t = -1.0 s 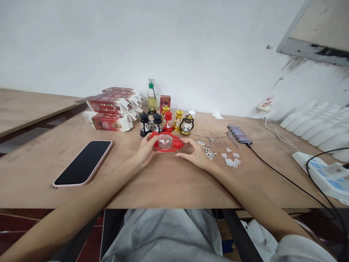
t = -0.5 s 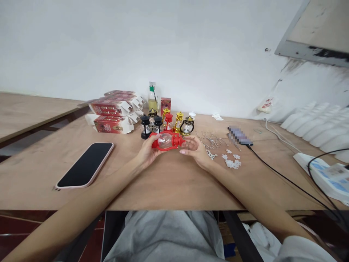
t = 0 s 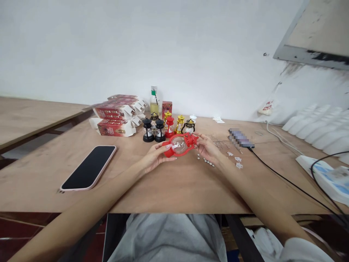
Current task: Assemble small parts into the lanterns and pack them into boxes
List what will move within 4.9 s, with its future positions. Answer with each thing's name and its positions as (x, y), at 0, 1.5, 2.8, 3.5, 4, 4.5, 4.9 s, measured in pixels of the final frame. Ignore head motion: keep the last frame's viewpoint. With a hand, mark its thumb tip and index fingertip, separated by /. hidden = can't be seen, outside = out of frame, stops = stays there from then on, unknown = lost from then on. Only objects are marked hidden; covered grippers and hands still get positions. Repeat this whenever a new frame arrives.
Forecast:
red lantern with clear globe: (179, 145) (173, 148) (190, 138) stops
red printed carton: (116, 129) (116, 129) (109, 129) (159, 139) (163, 149) stops
left hand: (171, 146)/(172, 144) (168, 158)/(167, 146) (125, 134)/(120, 122) (167, 146)/(174, 140) (171, 161)/(183, 152) (172, 159)/(179, 146) (172, 160)/(176, 144)
right hand: (193, 139)/(196, 133) (177, 157)/(175, 147) (180, 161)/(177, 158) (184, 149)/(177, 151) (182, 155)/(174, 154) (182, 155)/(178, 145) (180, 158)/(178, 144)

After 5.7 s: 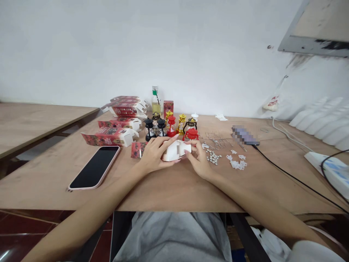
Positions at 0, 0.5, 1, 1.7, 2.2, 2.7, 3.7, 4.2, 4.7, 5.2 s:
red printed carton: (164, 149) (163, 149) (163, 152) (165, 155) (165, 154) (164, 155) (171, 151) (170, 151) (173, 145) (174, 148)
left hand: (177, 159)/(178, 138) (174, 156)/(175, 144) (175, 160)/(177, 150) (175, 162)/(178, 152) (176, 163)/(179, 152) (176, 163)/(180, 152) (181, 180)/(183, 160) (173, 149)/(170, 135) (180, 158)/(175, 141) (177, 155)/(168, 136)
right hand: (184, 151)/(186, 146) (190, 148)/(186, 147) (182, 155)/(181, 152) (181, 158)/(184, 152) (179, 159)/(183, 153) (180, 158)/(182, 150) (185, 151)/(178, 138) (171, 172)/(176, 144) (183, 155)/(178, 141) (194, 141)/(196, 126)

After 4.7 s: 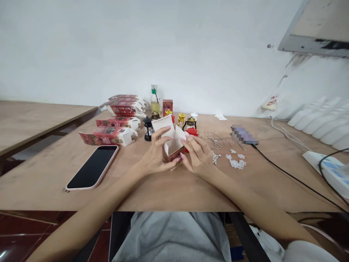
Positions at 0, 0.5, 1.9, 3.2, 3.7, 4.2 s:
red lantern with clear globe: (191, 135) (191, 135) (179, 125) (182, 143) hidden hidden
red printed carton: (173, 145) (173, 148) (177, 149) (180, 153) (179, 151) (183, 140)
left hand: (179, 158)/(175, 140) (177, 155)/(167, 135) (178, 156)/(167, 136) (179, 163)/(180, 139) (180, 158)/(168, 129) (182, 167)/(179, 143)
right hand: (182, 155)/(178, 140) (194, 140)/(196, 126) (177, 129)/(179, 109) (176, 138)/(171, 106) (174, 139)/(161, 132) (183, 143)/(171, 117)

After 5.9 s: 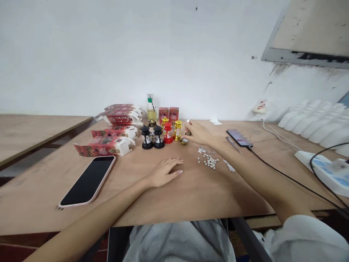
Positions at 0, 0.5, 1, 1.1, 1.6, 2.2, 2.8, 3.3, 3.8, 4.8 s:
bronze lantern with clear globe: (186, 135) (172, 150) (167, 157) (168, 157) (166, 156) (164, 158) (164, 158) (165, 160) (166, 159) (166, 154)
pile of silver button batteries: (209, 160) (209, 160) (209, 160) (208, 161) (204, 161) (205, 160) (201, 163) (202, 162) (191, 159) (185, 154)
left hand: (182, 172)/(185, 164) (173, 152)/(179, 155) (172, 153)/(173, 150) (172, 153)/(173, 150) (173, 153)/(173, 150) (174, 154)/(174, 150) (175, 154)/(175, 151) (176, 155)/(176, 152) (176, 155)/(176, 151) (174, 160)/(171, 147)
right hand: (183, 136)/(186, 133) (178, 159)/(177, 157) (207, 167)/(207, 156) (206, 168)/(207, 156) (200, 164)/(200, 153) (202, 165)/(200, 154) (197, 168)/(193, 154) (199, 167)/(200, 152) (187, 164)/(181, 156) (186, 157)/(191, 156)

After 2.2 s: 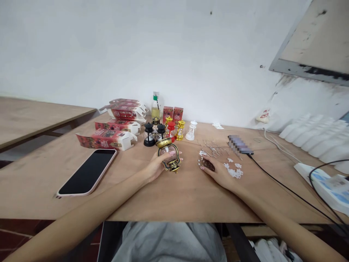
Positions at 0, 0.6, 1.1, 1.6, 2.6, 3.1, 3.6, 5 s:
pile of silver button batteries: (205, 162) (201, 164) (202, 164) (191, 160) (187, 154) stops
left hand: (176, 153)/(176, 149) (177, 153)/(177, 151) (178, 154)/(178, 151) (178, 154)/(177, 151) (175, 159)/(173, 146) (175, 163)/(178, 151) stops
right hand: (202, 167)/(200, 156) (196, 169)/(194, 155) (199, 169)/(201, 154) (187, 164)/(182, 156) (187, 157)/(191, 157) (188, 155)/(191, 158) (190, 155)/(190, 155) (192, 158)/(196, 157)

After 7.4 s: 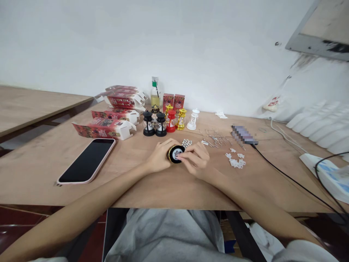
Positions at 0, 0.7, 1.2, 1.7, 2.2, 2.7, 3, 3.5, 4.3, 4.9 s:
left hand: (175, 158)/(182, 150) (185, 158)/(178, 145) (178, 157)/(180, 145) (179, 157)/(179, 147) (181, 157)/(180, 148) (180, 157)/(179, 149) (179, 157)/(179, 150) (177, 156)/(177, 148) (178, 154)/(176, 142) (175, 153)/(174, 144)
right hand: (180, 156)/(178, 158) (190, 144)/(191, 146) (187, 146)/(189, 148) (190, 141)/(191, 143) (182, 152)/(180, 154) (181, 154)/(179, 156) (178, 155)/(184, 148) (178, 152)/(179, 145) (209, 136)/(208, 136) (227, 159)/(223, 154)

